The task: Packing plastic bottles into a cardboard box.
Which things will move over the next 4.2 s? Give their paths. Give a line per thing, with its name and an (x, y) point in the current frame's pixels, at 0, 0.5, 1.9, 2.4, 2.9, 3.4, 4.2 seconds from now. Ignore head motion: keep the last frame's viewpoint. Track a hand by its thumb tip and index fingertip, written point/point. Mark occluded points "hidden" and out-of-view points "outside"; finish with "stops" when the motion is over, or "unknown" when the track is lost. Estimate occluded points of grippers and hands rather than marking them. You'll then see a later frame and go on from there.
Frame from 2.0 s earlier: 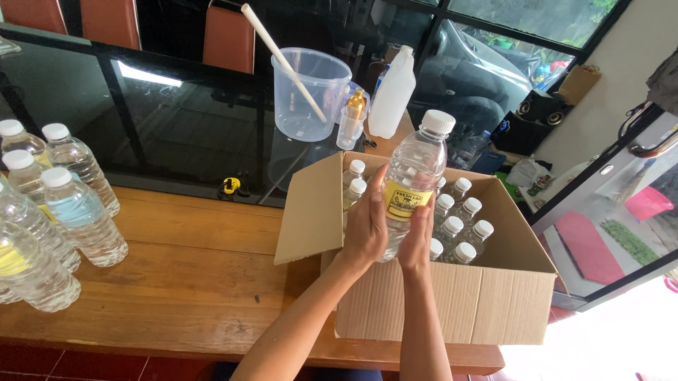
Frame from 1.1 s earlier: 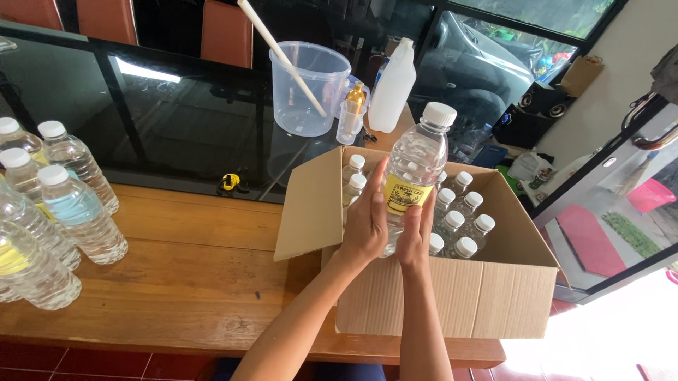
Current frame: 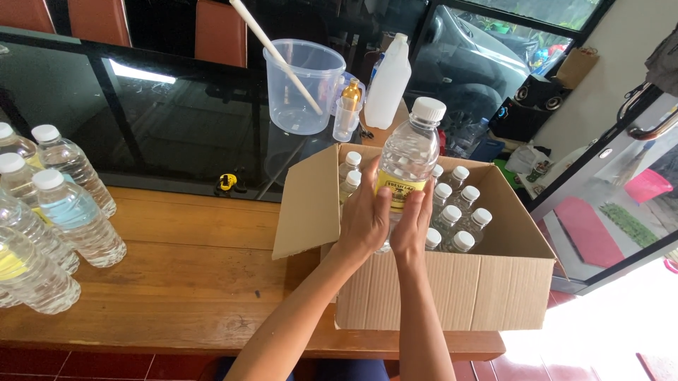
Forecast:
clear plastic bottle with yellow label: (405, 173) (404, 176) (560, 184) (522, 234) (496, 241) (494, 249) hidden
left hand: (386, 187)/(381, 153) (388, 185)/(385, 156) (576, 187)/(610, 124) (529, 214)/(564, 193) (496, 229)/(506, 237) (494, 236)/(500, 239) (269, 256)/(274, 242)
right hand: (423, 173)/(434, 157) (426, 170)/(419, 161) (576, 142)/(590, 139) (529, 203)/(538, 194) (485, 248)/(502, 239) (489, 245)/(497, 229) (310, 267)/(319, 259)

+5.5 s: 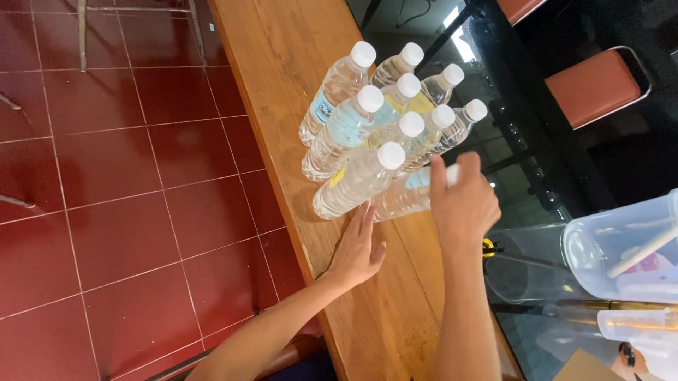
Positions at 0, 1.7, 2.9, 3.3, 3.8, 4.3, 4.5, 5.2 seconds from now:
clear plastic bottle with blue label: (413, 193) outside outside outside outside outside outside hidden
left hand: (383, 245)/(374, 205) outside outside outside outside outside outside outside
right hand: (434, 159)/(458, 167) outside outside outside outside outside outside unknown

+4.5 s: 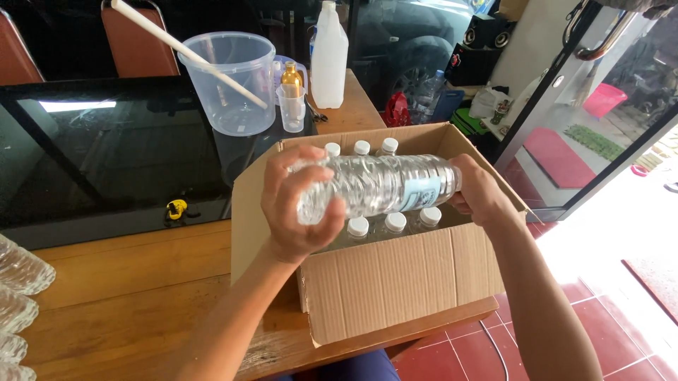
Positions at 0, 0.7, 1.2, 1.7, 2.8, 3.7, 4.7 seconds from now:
clear plastic bottle with blue label: (383, 185) (450, 146) (446, 160) (433, 158) (436, 173) (360, 182) (357, 175)
left hand: (339, 192)/(325, 171) (351, 178)/(361, 175) (416, 162)/(422, 134) (425, 163)/(422, 131) (422, 190)/(407, 144) (328, 198)/(327, 152) (338, 209)/(324, 164)
right hand: (449, 155)/(456, 185) (433, 166)/(477, 133) (415, 185)/(463, 132) (436, 170)/(443, 139) (428, 176)/(443, 140) (368, 190)/(375, 147) (380, 193)/(364, 159)

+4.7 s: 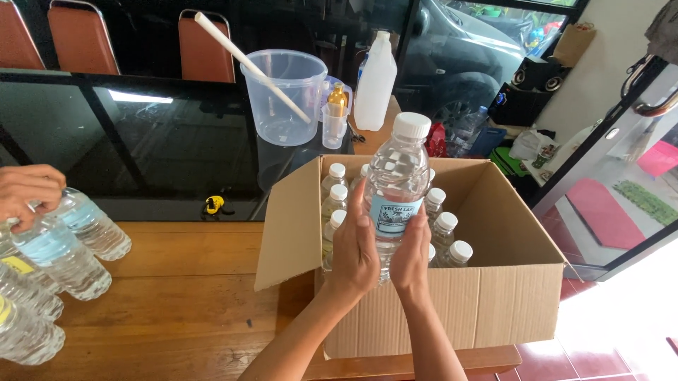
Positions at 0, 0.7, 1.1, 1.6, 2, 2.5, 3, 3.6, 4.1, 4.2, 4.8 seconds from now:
clear plastic bottle with blue label: (396, 195) (396, 195) (400, 200) (397, 197) (396, 197) (394, 195) (392, 192) (404, 201) (496, 150) (500, 145) (452, 181)
left hand: (376, 224)/(367, 180) (378, 219)/(370, 178) (368, 208)/(377, 179) (357, 198)/(376, 174) (366, 212)/(370, 172) (355, 216)/(367, 180) (355, 215)/(361, 170) (427, 223)/(396, 166) (505, 166)/(488, 120) (511, 157)/(496, 113) (440, 161)/(465, 154)
right hand: (417, 215)/(404, 181) (415, 213)/(419, 181) (417, 210)/(417, 181) (421, 202)/(399, 191) (399, 219)/(399, 184) (413, 216)/(408, 185) (414, 215)/(407, 182) (414, 170)/(428, 140) (504, 109)/(529, 106) (506, 106)/(533, 93) (461, 165)/(459, 159)

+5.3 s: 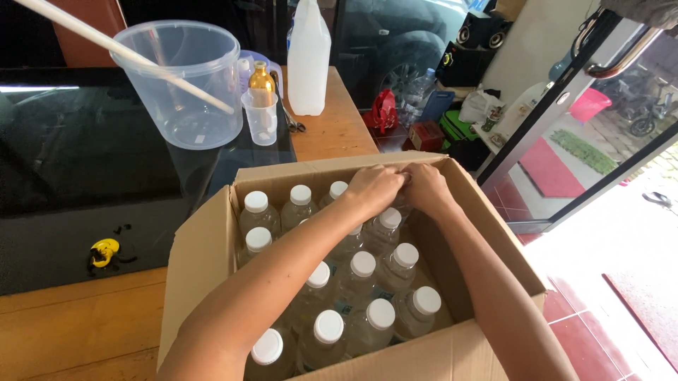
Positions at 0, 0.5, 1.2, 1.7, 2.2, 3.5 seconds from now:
clear plastic bottle with yellow label: outside outside outside outside outside (287, 299)
left hand: (392, 183)/(400, 186) (381, 181)/(401, 165) outside/(63, 327) outside outside outside
right hand: (404, 184)/(400, 178) (415, 176)/(419, 152) (110, 341)/(116, 324) outside outside (410, 256)/(372, 285)

